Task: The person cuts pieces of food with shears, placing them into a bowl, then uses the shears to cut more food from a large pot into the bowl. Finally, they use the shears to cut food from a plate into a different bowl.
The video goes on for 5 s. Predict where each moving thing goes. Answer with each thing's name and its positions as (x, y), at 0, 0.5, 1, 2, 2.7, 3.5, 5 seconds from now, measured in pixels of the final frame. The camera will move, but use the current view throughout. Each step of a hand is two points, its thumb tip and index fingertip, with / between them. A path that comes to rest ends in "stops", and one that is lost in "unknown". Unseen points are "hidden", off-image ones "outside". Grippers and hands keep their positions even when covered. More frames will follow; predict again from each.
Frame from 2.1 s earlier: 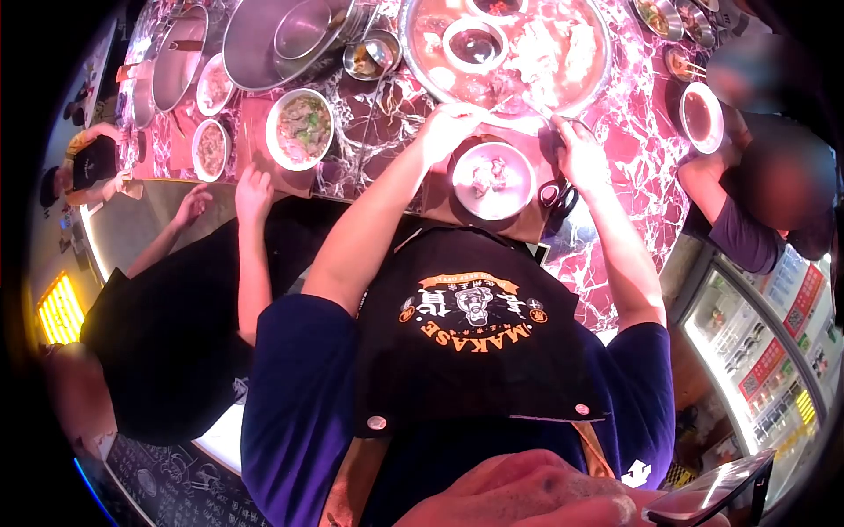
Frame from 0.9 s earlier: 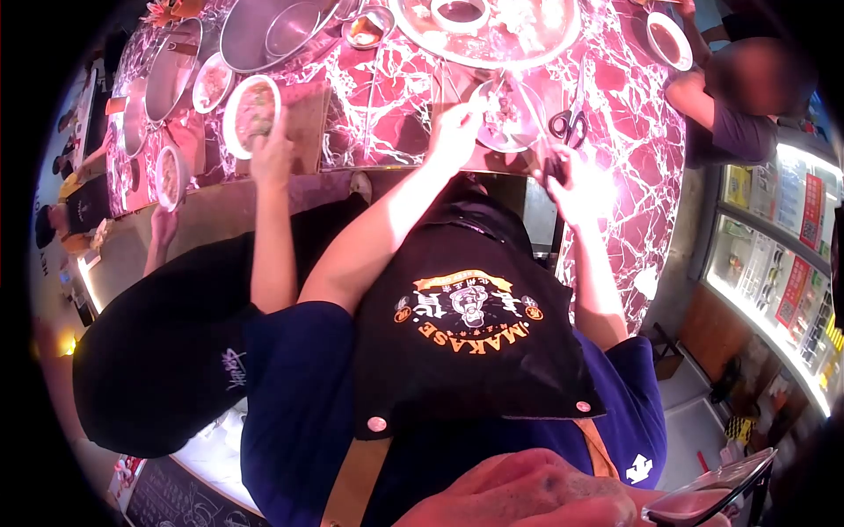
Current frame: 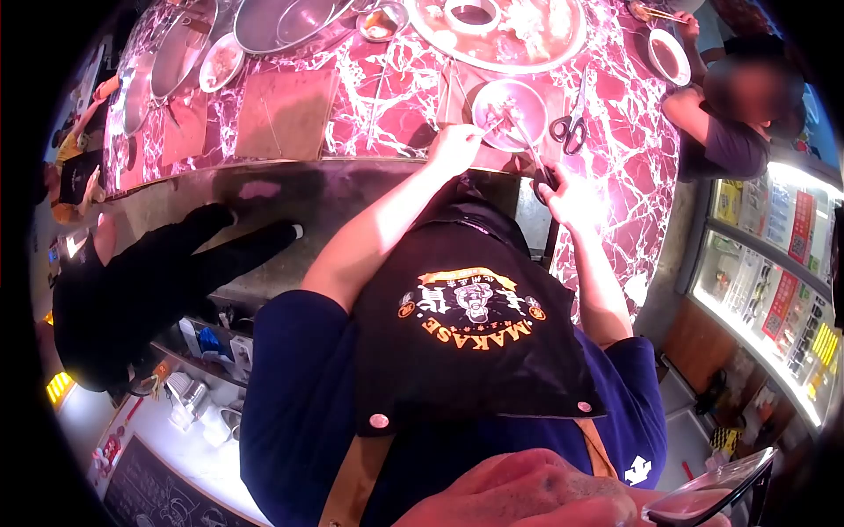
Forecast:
long black-handled shears: (534, 159) (539, 150) (538, 145) (540, 147) (561, 156) (554, 133) (221, 70)
small steel bowl of meat pieces: (508, 115) (508, 115) (508, 115) (508, 115) (508, 113) (510, 112) (216, 127)
metal chopsticks: (485, 130) (490, 134) (482, 136) (479, 135) (474, 124) hidden (207, 143)
left hand: (478, 136)/(479, 131) (478, 142)/(480, 137) (469, 148)/(475, 139) (464, 146)/(471, 137) (462, 143)/(473, 130) (468, 111)/(470, 109) (202, 148)/(205, 143)
right hand: (542, 185)/(547, 163) (557, 188)/(557, 158) (558, 179)/(556, 150) (565, 182)/(562, 157) (586, 191)/(585, 164) (587, 160)/(572, 134) (233, 78)/(235, 61)

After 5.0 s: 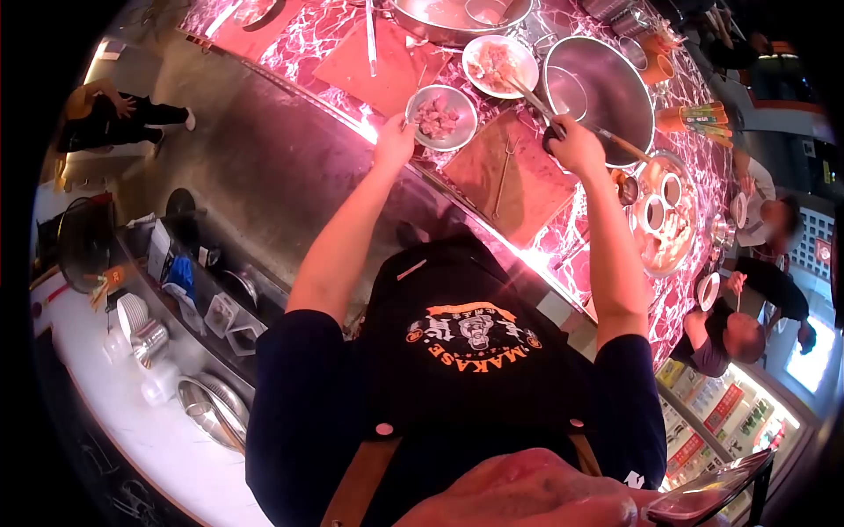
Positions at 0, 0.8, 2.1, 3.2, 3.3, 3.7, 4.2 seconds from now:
long black-handled shears: (539, 107) (547, 94) (521, 99) (527, 103) (527, 102) (526, 108) (540, 96)
metal chopsticks: (417, 123) (474, 52) (474, 52) (417, 38) (427, 24) outside outside
left hand: (411, 124)/(409, 117) (456, 50)/(460, 50) (464, 48)/(470, 53) (400, 46)/(407, 46) (413, 35)/(417, 35) (520, 10)/(520, 4) outside
right hand: (553, 140)/(557, 119) (558, 121)/(565, 110) (521, 125)/(535, 112) (532, 142)/(536, 119) (530, 141)/(535, 117) (522, 142)/(530, 121) (537, 133)/(546, 112)

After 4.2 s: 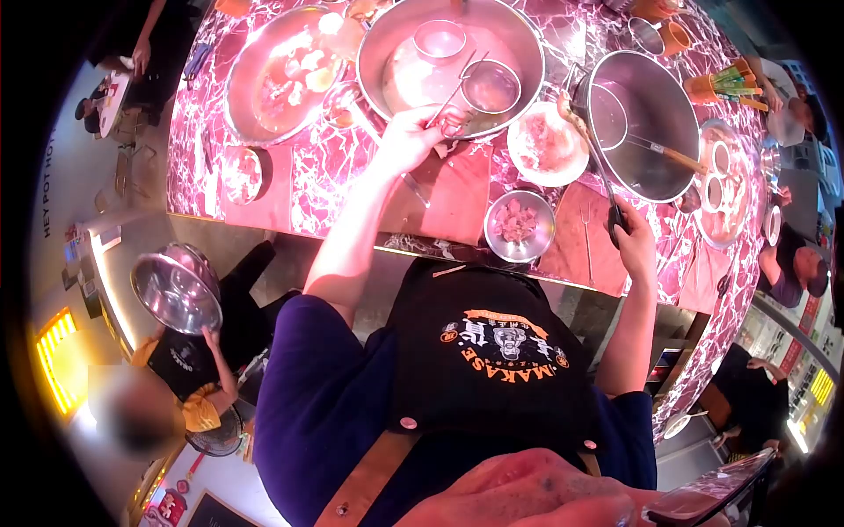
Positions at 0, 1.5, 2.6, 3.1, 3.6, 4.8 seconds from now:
long black-handled shears: (604, 179) (588, 199) (586, 194) (595, 181) (572, 197) (588, 193)
metal chopsticks: (451, 95) (455, 78) (449, 68) (461, 70) (443, 67) (473, 163)
left hand: (447, 128)/(460, 114) (464, 108)/(462, 98) (463, 94)/(459, 84) (463, 103)/(457, 91) (458, 90)/(444, 71) (452, 180)/(457, 168)
right hand: (615, 228)/(615, 197) (596, 225)/(592, 199) (596, 229)/(596, 200) (602, 215)/(607, 186) (587, 232)/(584, 202) (602, 229)/(602, 202)

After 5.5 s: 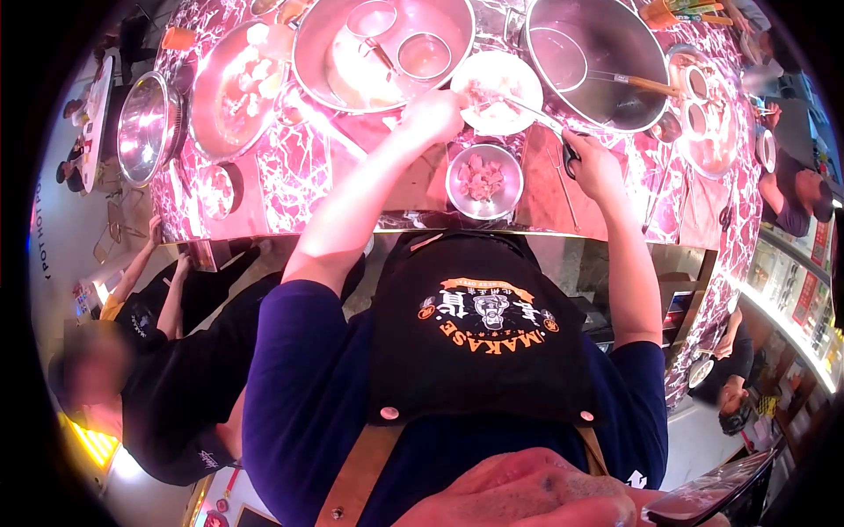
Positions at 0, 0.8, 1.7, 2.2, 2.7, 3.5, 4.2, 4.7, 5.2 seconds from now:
long black-handled shears: (553, 128) (521, 88) (544, 120) (557, 121) (527, 116) (468, 55) (588, 221) (584, 211) (677, 183)
small steel bowl of meat pieces: (484, 182) (484, 182) (484, 182) (484, 182) (484, 182) (484, 182) (484, 182) (484, 182) (466, 195)
metal chopsticks: (468, 101) (409, 87) (464, 89) (463, 90) (454, 109) (399, 78) (442, 176) (440, 157) (429, 193)
left hand: (452, 113)/(462, 109) (394, 110)/(400, 97) (445, 98)/(453, 93) (444, 95)/(453, 91) (436, 121)/(443, 114) (387, 95)/(394, 90) (434, 193)/(436, 188) (454, 190)/(452, 176) (443, 216)/(436, 202)
right hand: (577, 162)/(567, 134) (540, 119)/(527, 90) (561, 150)/(564, 129) (572, 154)/(572, 129) (553, 144)/(542, 123) (496, 75)/(487, 65) (586, 252)/(592, 223) (592, 245)/(593, 220) (670, 206)/(680, 189)

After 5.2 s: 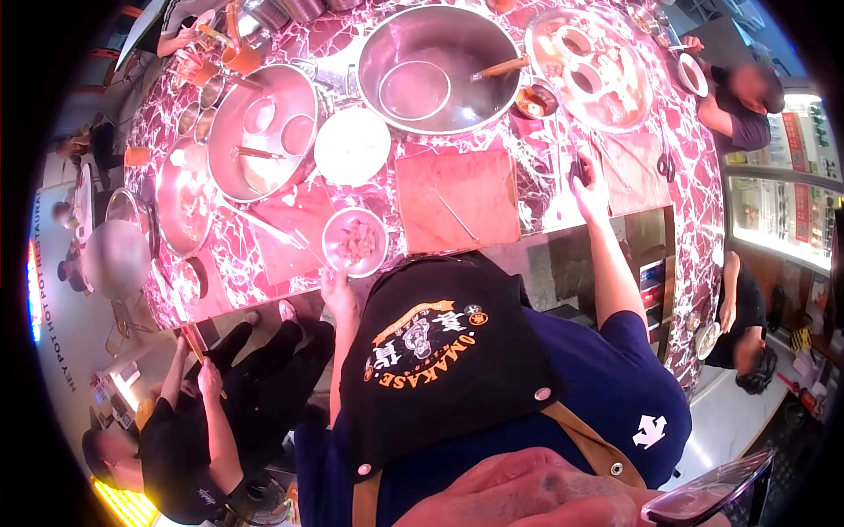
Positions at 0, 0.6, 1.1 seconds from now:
small steel bowl of meat pieces: (355, 242) (335, 240) (238, 274)
metal chopsticks: (324, 250) (259, 278) (222, 296)
left hand: (341, 266)/(334, 256) (329, 270)/(321, 263) (243, 294)/(239, 289)
right hand: (570, 179)/(576, 157) (560, 159)/(566, 141) (401, 206)/(389, 173)

